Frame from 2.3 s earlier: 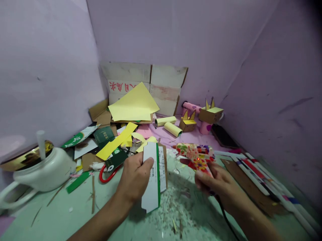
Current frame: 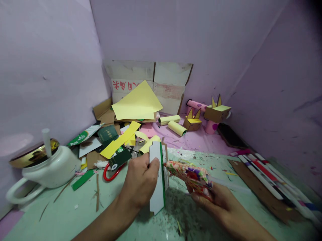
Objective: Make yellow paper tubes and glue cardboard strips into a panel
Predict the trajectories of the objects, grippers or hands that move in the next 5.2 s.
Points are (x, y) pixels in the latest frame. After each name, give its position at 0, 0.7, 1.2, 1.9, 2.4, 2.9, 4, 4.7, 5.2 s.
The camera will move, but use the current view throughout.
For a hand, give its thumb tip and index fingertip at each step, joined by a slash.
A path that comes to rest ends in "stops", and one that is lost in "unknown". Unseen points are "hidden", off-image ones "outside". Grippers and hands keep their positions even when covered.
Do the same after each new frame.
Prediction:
floral hot glue gun: (191, 176) (193, 174) (192, 183) (193, 180) (193, 183) (192, 187) (194, 185) (204, 149) (205, 152)
cardboard strip panel: (159, 177) (160, 179) (158, 175) (158, 176) (156, 173) (156, 171) (157, 174) (173, 190) (185, 190)
left hand: (157, 158)/(151, 172) (158, 160)/(153, 175) (155, 156)/(153, 168) (156, 156)/(151, 170) (153, 154)/(148, 167) (152, 153)/(147, 167) (154, 155)/(151, 167) (174, 167)/(171, 173) (181, 171)/(181, 172)
right hand: (190, 192)/(189, 196) (191, 188)/(189, 192) (193, 199)/(190, 200) (193, 196)/(187, 194) (194, 201)/(185, 191) (192, 204)/(178, 182) (196, 201)/(188, 197) (204, 152)/(206, 161) (203, 170)/(189, 163)

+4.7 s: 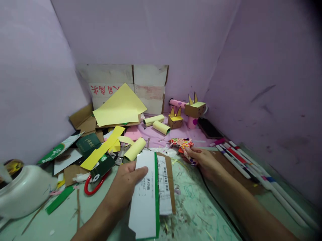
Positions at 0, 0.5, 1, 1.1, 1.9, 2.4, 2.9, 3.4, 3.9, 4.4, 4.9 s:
cardboard strip panel: (153, 192) (165, 189) (164, 193) (165, 193) (167, 196) (166, 197) (167, 193) (166, 193) (167, 193) (170, 194) (168, 197)
left hand: (153, 169)/(152, 175) (160, 171)/(162, 171) (165, 170)/(164, 173) (164, 170)/(165, 174) (163, 173)/(164, 174) (164, 173)/(164, 174) (165, 172)/(164, 172) (165, 172)/(164, 172) (165, 172)/(163, 173) (171, 179)/(172, 180) (169, 175)/(162, 185)
right hand: (184, 149)/(187, 156) (179, 167)/(169, 161) (171, 172)/(167, 166) (171, 171)/(167, 166) (172, 171)/(169, 169) (172, 171)/(170, 168) (173, 170)/(170, 167) (172, 170)/(170, 168) (173, 171)/(169, 167) (174, 170)/(174, 175) (169, 173)/(173, 179)

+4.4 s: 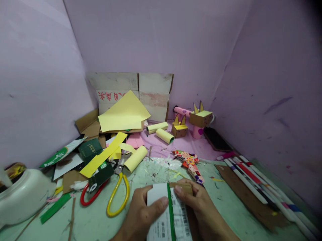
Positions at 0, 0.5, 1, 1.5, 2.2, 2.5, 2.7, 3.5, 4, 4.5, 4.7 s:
cardboard strip panel: (170, 216) (168, 219) (170, 211) (167, 205) stops
left hand: (172, 198)/(173, 198) (170, 192)/(162, 203) (170, 191)/(169, 193) (168, 187)/(167, 186) stops
right hand: (175, 187)/(176, 191) (170, 189)/(175, 196) (177, 180)/(177, 182) (172, 184)/(168, 180) (173, 185)/(169, 185) stops

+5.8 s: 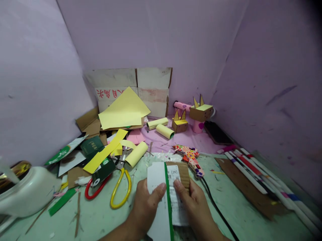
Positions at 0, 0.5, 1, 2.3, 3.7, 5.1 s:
cardboard strip panel: (168, 198) (168, 200) (168, 199) (169, 214) (169, 215) (168, 209)
left hand: (168, 182)/(169, 182) (168, 182)/(169, 181) (168, 182)/(169, 181) (170, 185)/(167, 185) (167, 180)/(161, 191) (163, 178)/(160, 181)
right hand: (174, 179)/(171, 180) (174, 178)/(171, 180) (173, 178)/(170, 178) (171, 181)/(168, 180) (168, 184)/(167, 184) (173, 180)/(170, 177)

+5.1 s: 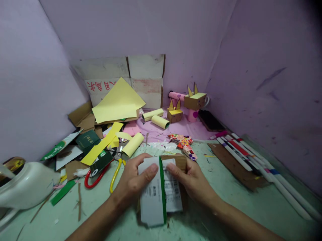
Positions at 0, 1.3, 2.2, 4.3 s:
cardboard strip panel: (162, 189) (161, 181) (165, 184) (169, 170)
left hand: (157, 163)/(155, 166) (160, 166)/(160, 163) (163, 170)/(160, 163) (140, 151)/(131, 144)
right hand: (167, 164)/(164, 162) (164, 168)/(161, 165) (165, 171)/(164, 164) (172, 155)/(172, 153)

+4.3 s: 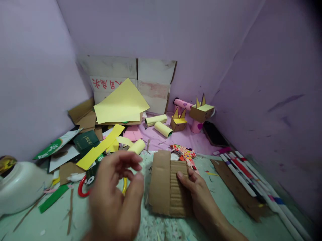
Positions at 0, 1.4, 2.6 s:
cardboard strip panel: (170, 187) (166, 191) (170, 204)
left hand: (143, 166)/(134, 155) (170, 182)/(166, 176) (165, 182)/(160, 179)
right hand: (176, 171)/(174, 166) (172, 187)/(170, 170) (229, 209)/(222, 204)

